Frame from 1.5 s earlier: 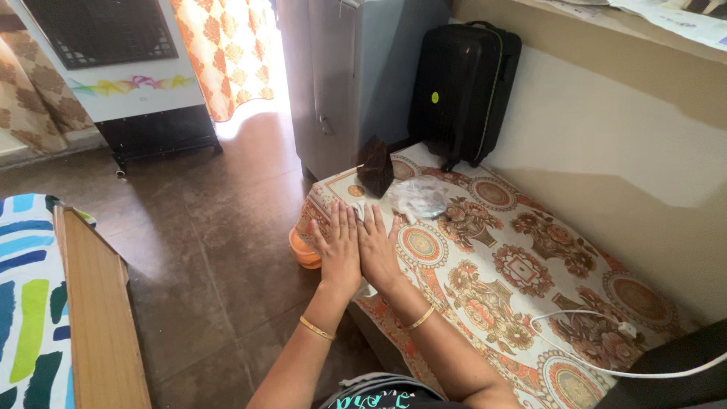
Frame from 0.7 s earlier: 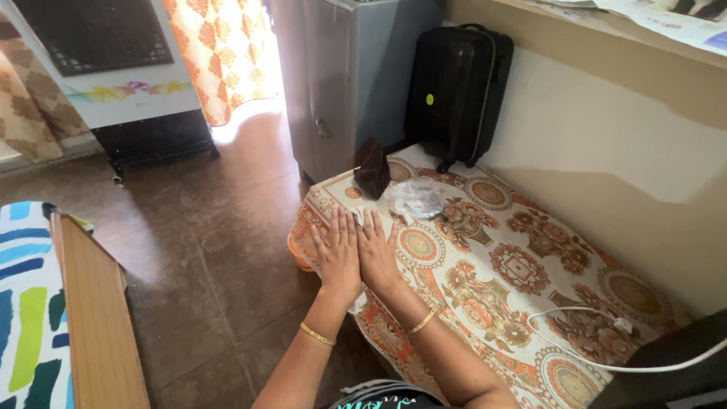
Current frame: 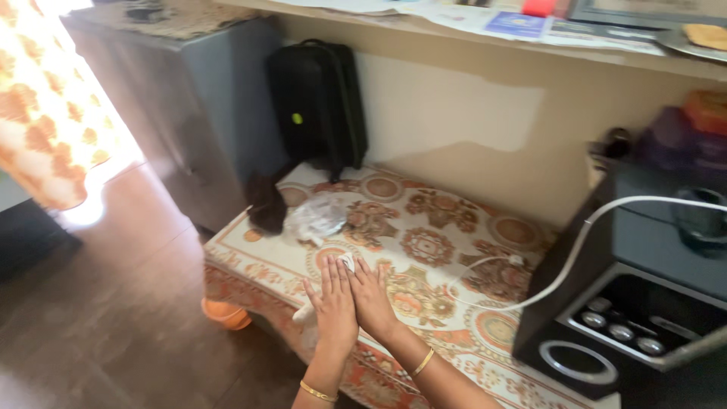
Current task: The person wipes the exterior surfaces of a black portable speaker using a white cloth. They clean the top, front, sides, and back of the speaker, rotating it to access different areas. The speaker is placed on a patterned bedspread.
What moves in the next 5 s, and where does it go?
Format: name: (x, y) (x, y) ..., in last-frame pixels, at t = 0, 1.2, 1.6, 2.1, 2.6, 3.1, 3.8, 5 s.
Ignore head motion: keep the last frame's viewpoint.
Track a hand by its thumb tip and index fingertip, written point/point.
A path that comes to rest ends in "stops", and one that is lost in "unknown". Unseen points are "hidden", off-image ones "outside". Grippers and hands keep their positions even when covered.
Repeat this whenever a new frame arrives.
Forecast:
white cloth: (329, 293) outside outside outside (718, 283) (642, 235) outside outside
white power cable: (557, 278) (557, 278) outside (554, 333) (609, 366) stops
left hand: (347, 296)/(338, 259) (721, 207)/(719, 167) outside (537, 331)/(537, 331) (486, 329)/(500, 303) (587, 319)/(594, 285) outside outside
right hand: (350, 291)/(345, 262) outside outside outside (646, 288)/(665, 227) (618, 174)/(659, 149) (725, 336)/(724, 267) outside

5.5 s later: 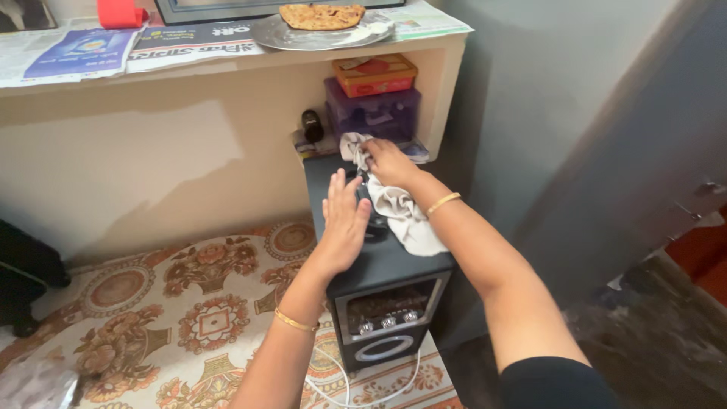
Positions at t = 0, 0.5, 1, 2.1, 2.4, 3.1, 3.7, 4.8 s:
white cloth: (393, 202) (416, 279) (401, 214) (349, 306) (429, 260) (463, 285) (441, 262) (380, 281)
black portable speaker: (377, 264) (377, 264) (377, 264) (377, 264) (374, 252) (383, 259) (360, 283) (312, 262)
left hand: (364, 202)/(357, 178) (353, 200)/(352, 180) (368, 204)/(358, 179) (327, 179)/(326, 179) (336, 190)/(309, 171) (332, 173)/(317, 159) (299, 209)/(268, 206) (299, 314)/(250, 278)
right hand: (368, 161)/(362, 146) (416, 265)/(401, 249) (374, 163)/(367, 146) (349, 296)/(339, 269) (427, 232)/(430, 211) (475, 263)/(471, 244) (448, 228)/(444, 214) (402, 241)/(398, 232)

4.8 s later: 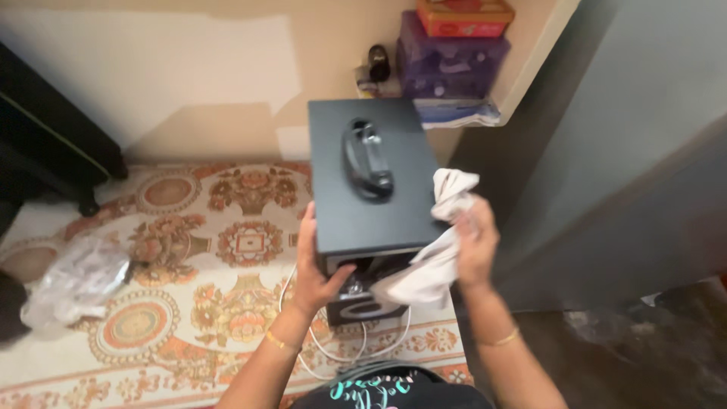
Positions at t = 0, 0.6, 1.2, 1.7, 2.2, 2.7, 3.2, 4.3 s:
white cloth: (437, 248) (406, 213) (413, 186) (425, 221) (406, 159) (419, 247) (349, 296) (333, 312)
left hand: (352, 263)/(311, 218) (395, 233)/(371, 164) (402, 236)/(356, 162) (412, 240)/(349, 164) (409, 244)/(347, 165) (355, 207)/(330, 173) (305, 228)/(313, 183) (329, 237)/(312, 190)
right hand: (472, 211)/(469, 201) (394, 180)/(387, 158) (388, 148)/(387, 123) (411, 191)/(399, 170) (377, 100)/(386, 101) (407, 254)/(410, 212) (327, 300)/(310, 288) (341, 322)/(330, 314)

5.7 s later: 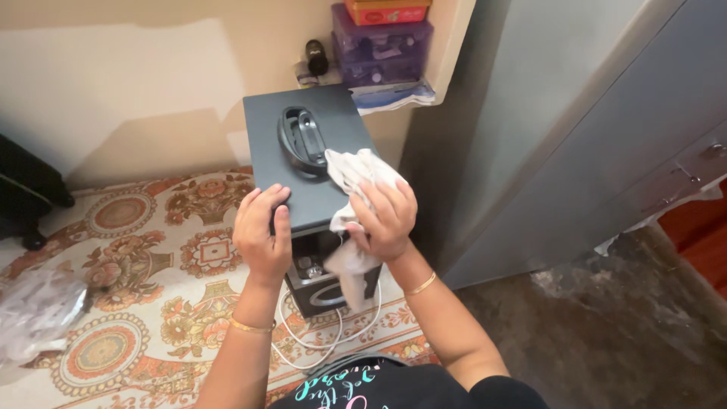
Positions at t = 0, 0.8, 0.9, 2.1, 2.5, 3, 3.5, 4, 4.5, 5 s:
white cloth: (361, 204) (387, 226) (388, 205) (376, 220) (357, 206) (366, 249) (380, 332) (411, 247) (418, 258) (339, 194)
left hand: (282, 204)/(285, 192) (287, 197)/(292, 195) (281, 198)/(288, 194) (384, 205)/(366, 181) (386, 216)/(368, 193) (388, 218)/(370, 196) (387, 215)/(370, 191) (384, 239)/(377, 205) (348, 256)/(365, 234) (241, 155)/(275, 136)
right hand: (349, 222)/(353, 196) (408, 208)/(393, 186) (388, 181)/(375, 161) (379, 209)/(373, 191) (343, 145)/(340, 146) (345, 212)/(344, 212) (373, 275)/(370, 277) (437, 223)/(421, 213) (522, 152)/(504, 155) (386, 152)/(363, 119)

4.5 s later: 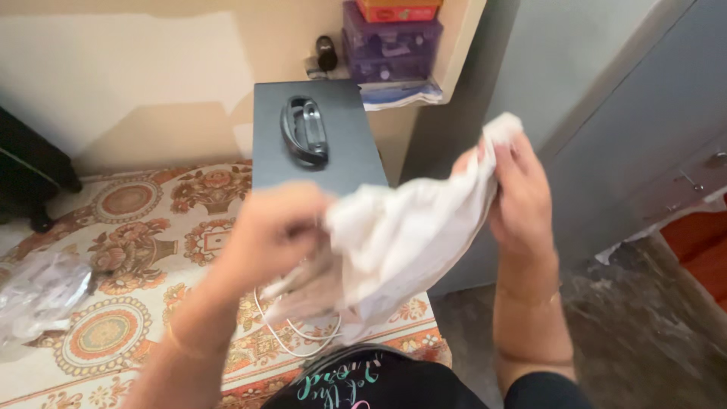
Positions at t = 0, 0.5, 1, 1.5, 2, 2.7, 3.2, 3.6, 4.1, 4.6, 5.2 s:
white cloth: (392, 239) (322, 174) (286, 189) (360, 177) (335, 107) (345, 122) (348, 176) (282, 200) (253, 207) (289, 186) (268, 120)
left hand: (323, 231)/(340, 211) (227, 128)/(262, 111) (222, 130)/(240, 119) (323, 167)/(284, 117) (327, 169)/(290, 120) (331, 172)/(293, 117) (253, 140)/(253, 121) (207, 263)/(161, 210) (253, 223)/(247, 204) (294, 173)/(291, 160) (284, 142)/(274, 119)
right hand: (501, 142)/(484, 144) (366, 131)/(347, 99) (236, 232)/(217, 189) (353, 159)/(345, 132) (327, 108)/(325, 87) (332, 108)/(323, 84) (342, 172)/(337, 152) (280, 230)/(281, 201) (254, 140)/(258, 111) (272, 148)/(278, 108) (271, 145)/(275, 104)

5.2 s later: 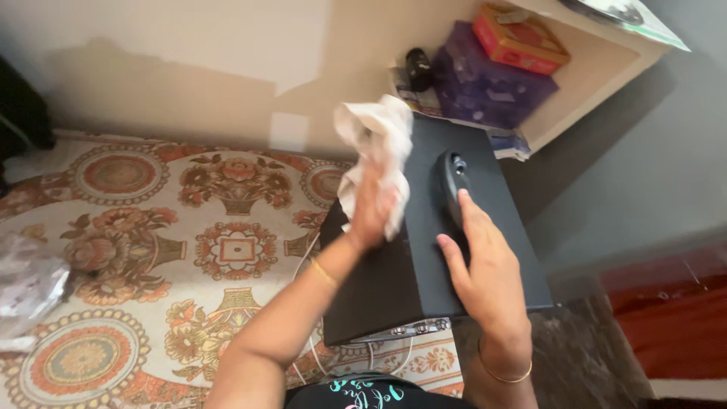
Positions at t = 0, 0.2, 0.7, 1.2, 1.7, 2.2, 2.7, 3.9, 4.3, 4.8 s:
white cloth: (375, 159) (345, 206) (356, 239) (359, 219) (371, 200) (328, 233) (339, 293) (315, 277) (358, 214) (316, 278)
left hand: (392, 192)/(381, 159) (358, 204)/(353, 186) (372, 269)/(354, 243) (374, 216)/(365, 197) (392, 213)/(377, 188) (337, 206)/(332, 199) (355, 311)/(344, 287) (328, 252)/(324, 245) (377, 251)/(362, 219) (329, 268)/(324, 256)

